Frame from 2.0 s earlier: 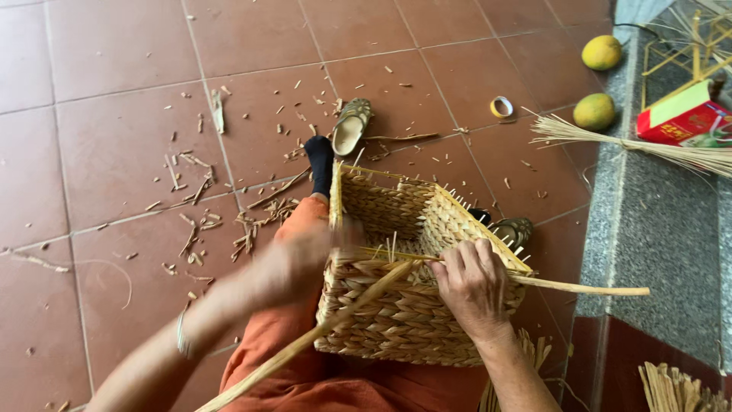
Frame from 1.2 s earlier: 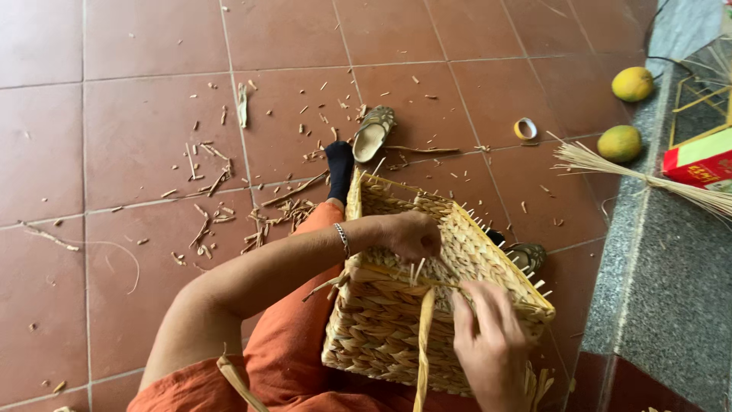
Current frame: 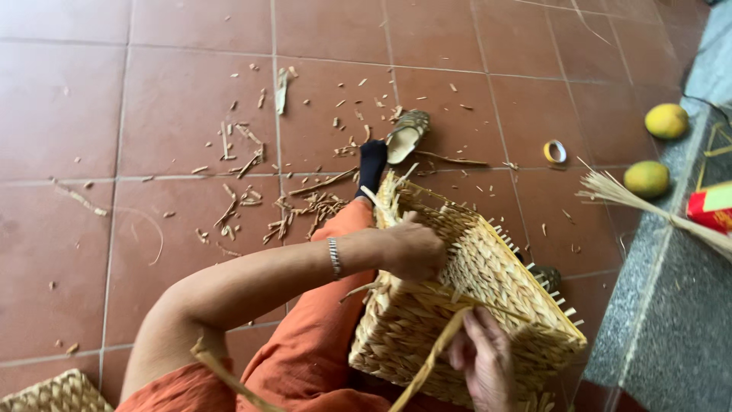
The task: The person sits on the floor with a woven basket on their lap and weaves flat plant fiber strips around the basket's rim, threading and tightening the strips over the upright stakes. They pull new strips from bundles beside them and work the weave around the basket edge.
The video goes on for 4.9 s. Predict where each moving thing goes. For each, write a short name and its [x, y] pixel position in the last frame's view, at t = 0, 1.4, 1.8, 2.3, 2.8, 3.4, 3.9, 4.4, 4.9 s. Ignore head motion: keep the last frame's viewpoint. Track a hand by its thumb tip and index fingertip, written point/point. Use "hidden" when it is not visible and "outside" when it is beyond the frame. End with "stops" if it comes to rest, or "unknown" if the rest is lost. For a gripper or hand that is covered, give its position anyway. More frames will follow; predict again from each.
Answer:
woven rectangular basket: [457, 300] [472, 324] [473, 325] [473, 324] [474, 325] [470, 322] [460, 305] [469, 309] [476, 326]
short flat fiber strip: [403, 231] [408, 268] [410, 267] [415, 281] [413, 284] [451, 284] [433, 296] [358, 334] [349, 300]
long flat fiber strip: [428, 364] [410, 377] [409, 383] [406, 380] [409, 380] [421, 386] [396, 396] [400, 381] [416, 376]
left hand: [434, 281]/[428, 278] [406, 301]/[405, 288] [420, 296]/[417, 298] [421, 296]/[422, 284] [413, 301]/[410, 297] [464, 276]/[465, 271] [460, 354]/[477, 338] [341, 343]/[376, 311] [342, 286]/[347, 273]
right hand: [469, 319]/[460, 316] [454, 320]/[437, 317] [454, 319]/[436, 316] [451, 317]/[438, 316] [455, 320]/[438, 318] [462, 315]/[439, 307] [451, 306]/[440, 295] [457, 315]/[435, 299] outside

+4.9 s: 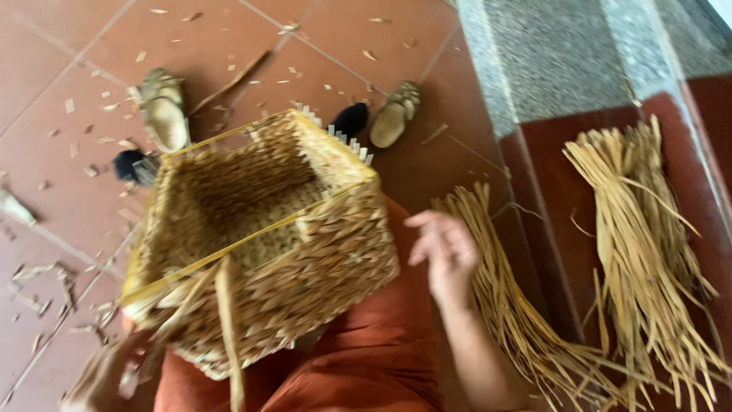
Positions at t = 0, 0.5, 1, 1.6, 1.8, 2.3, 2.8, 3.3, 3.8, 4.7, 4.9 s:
woven rectangular basket: [261, 240] [261, 240] [261, 240] [261, 240] [265, 223] [250, 228] [263, 216] [257, 219] stops
short flat fiber strip: [166, 326] [158, 314] [158, 314] [158, 314] [158, 314] [159, 324] [167, 317] [169, 324] [170, 286] [229, 263] [243, 260]
long flat fiber strip: [231, 343] [231, 343] [231, 343] [231, 343] [231, 356] outside [201, 339] [195, 357] [198, 374] [191, 386] [191, 390]
long flat fiber strip: hidden hidden [456, 227] outside outside outside [38, 377] [44, 395] outside [77, 373] [100, 391]
right hand: [432, 229]/[423, 223] [464, 260]/[464, 240] [459, 242]/[460, 232] [285, 273]/[277, 263] [260, 249]/[237, 218] [253, 246]/[239, 243] [241, 230]/[240, 224] [243, 208]/[231, 205] [241, 219]/[231, 216] [220, 211]/[223, 209] [219, 210]/[219, 190]

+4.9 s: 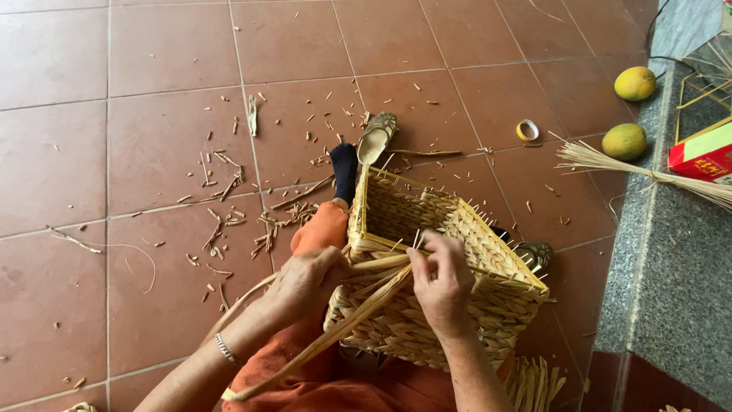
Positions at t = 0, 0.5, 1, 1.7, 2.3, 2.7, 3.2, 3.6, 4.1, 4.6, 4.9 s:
woven rectangular basket: [431, 272] [433, 276] [432, 274] [429, 271] [428, 270] [426, 268] [423, 269] [418, 267] [421, 266] [418, 259] [418, 260]
short flat fiber strip: [372, 284] [377, 280] [372, 268] [352, 297] [334, 321] [321, 326] [328, 300] [259, 257] [370, 210] [393, 207] [396, 203]
long flat fiber strip: [320, 343] [267, 309] [284, 232] [276, 200] [281, 238] [270, 272] [281, 266] [309, 264] [263, 269] [271, 265] [269, 267]
long flat fiber strip: [257, 288] [273, 286] [273, 298] [290, 303] hidden hidden hidden hidden hidden hidden hidden
left hand: [344, 270]/[340, 270] [347, 305]/[357, 281] [379, 313]/[397, 293] [380, 286]/[393, 266] [362, 269]/[366, 242] [359, 268]/[345, 263] [320, 314]/[336, 269] [272, 262]/[278, 238] [352, 270]/[367, 249] [366, 279]/[374, 252] [345, 259]/[358, 242]
right hand: [412, 248]/[426, 238] [412, 274]/[405, 260] [407, 256]/[408, 250] [401, 253]/[407, 245] [392, 257]/[399, 254] [395, 245]/[406, 241] [390, 248]/[384, 245] [376, 266]/[372, 251] [385, 281]/[380, 274] [382, 284]/[375, 273] [387, 285]/[384, 278]

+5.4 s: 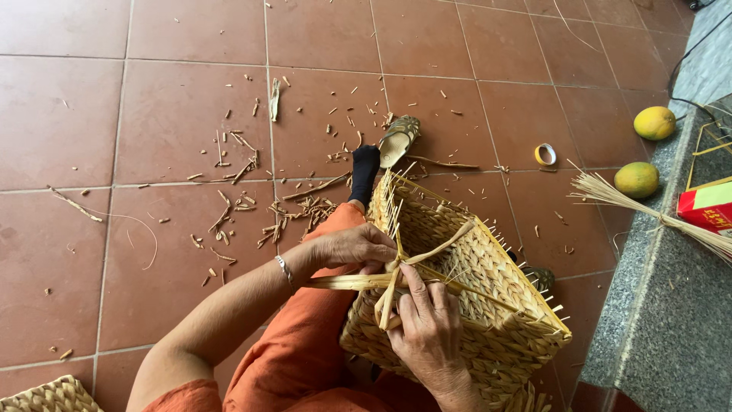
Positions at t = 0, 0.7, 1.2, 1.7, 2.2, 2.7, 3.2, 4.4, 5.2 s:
woven rectangular basket: [448, 291] [447, 290] [446, 296] [449, 297] [449, 299] [445, 296] [444, 297] [410, 251] [378, 267]
short flat fiber strip: [435, 250] [407, 277] [349, 225] [316, 255] [305, 252] [299, 242] [281, 237] hidden [472, 309]
long flat fiber strip: [326, 282] [367, 288] [331, 290] [331, 290] [331, 290] [313, 298] [281, 254] [369, 166] [357, 287]
left hand: [394, 257]/[390, 271] [385, 251]/[389, 255] [321, 212]/[324, 216] [298, 237]/[296, 250] [292, 243]/[292, 244] [235, 251]/[198, 226] [356, 276]/[350, 264] [289, 178]/[281, 169] [272, 252]/[258, 226]
right hand: [389, 306]/[408, 308] [412, 296]/[417, 294] [418, 290]/[435, 279] [436, 275]/[440, 273] [448, 272]/[465, 258] [402, 258]/[401, 248] [405, 259]/[402, 246] [572, 247]/[600, 260] [499, 300]/[496, 288]

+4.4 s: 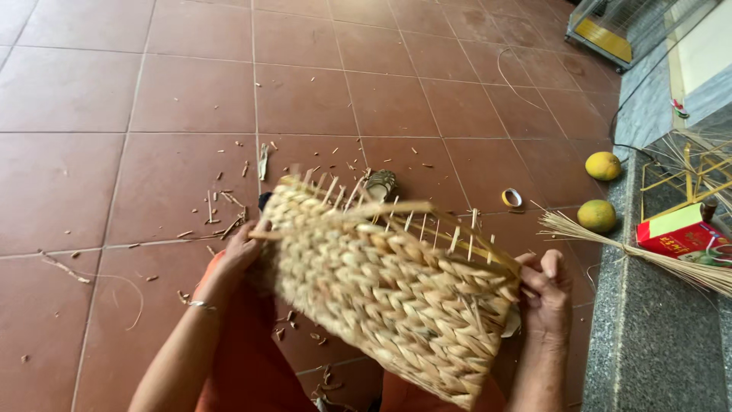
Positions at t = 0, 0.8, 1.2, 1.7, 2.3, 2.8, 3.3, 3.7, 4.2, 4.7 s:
woven rectangular basket: [389, 286] [362, 307] [372, 311] stops
short flat fiber strip: hidden [455, 343] [468, 363] [462, 329] [449, 352] [443, 351] [413, 385] [445, 313] [425, 296] [434, 320]
long flat fiber strip: [349, 214] [345, 330] [348, 310] [352, 304] [354, 326] [408, 322] [365, 336] [285, 346] [295, 346] [400, 364]
left hand: [276, 228]/[269, 221] [259, 299]/[247, 275] [302, 355]/[339, 323] [455, 326]/[451, 313] [435, 331]/[456, 322] [414, 337]/[434, 322] [439, 342]/[462, 337] [440, 320]/[444, 296] [454, 345]/[452, 342] [415, 323]/[424, 318]
right hand: [524, 267]/[549, 276] [478, 332]/[474, 320] [475, 331]/[477, 321] [480, 323]/[480, 317] [467, 329]/[467, 325] [471, 320]/[484, 307] [472, 324]/[468, 316] [467, 325]/[469, 319] [461, 319]/[465, 315] [457, 320]/[462, 321]

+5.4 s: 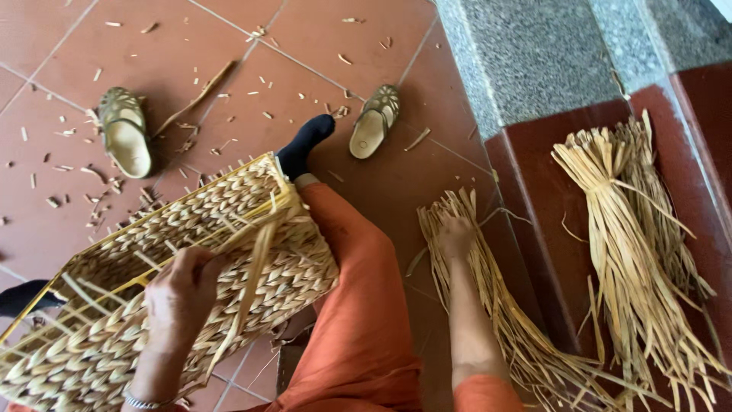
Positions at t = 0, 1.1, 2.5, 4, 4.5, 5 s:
woven rectangular basket: [166, 292] [132, 303] [154, 287] stops
long flat fiber strip: [249, 286] [245, 280] [183, 255] [157, 306] [170, 327] [208, 288]
thin flat fiber strip: [460, 240] [242, 304] [47, 333] [22, 375] outside outside
left hand: [222, 257]/[209, 260] [119, 304]/[166, 284] [272, 211]/[253, 207] [237, 207]/[234, 201] [215, 244]/[197, 220] [172, 264]/[179, 272]
right hand: [441, 213]/[441, 211] [299, 292]/[292, 285] [267, 194]/[260, 191] [258, 189]/[242, 184] [245, 217]/[240, 210] [233, 194]/[241, 191]

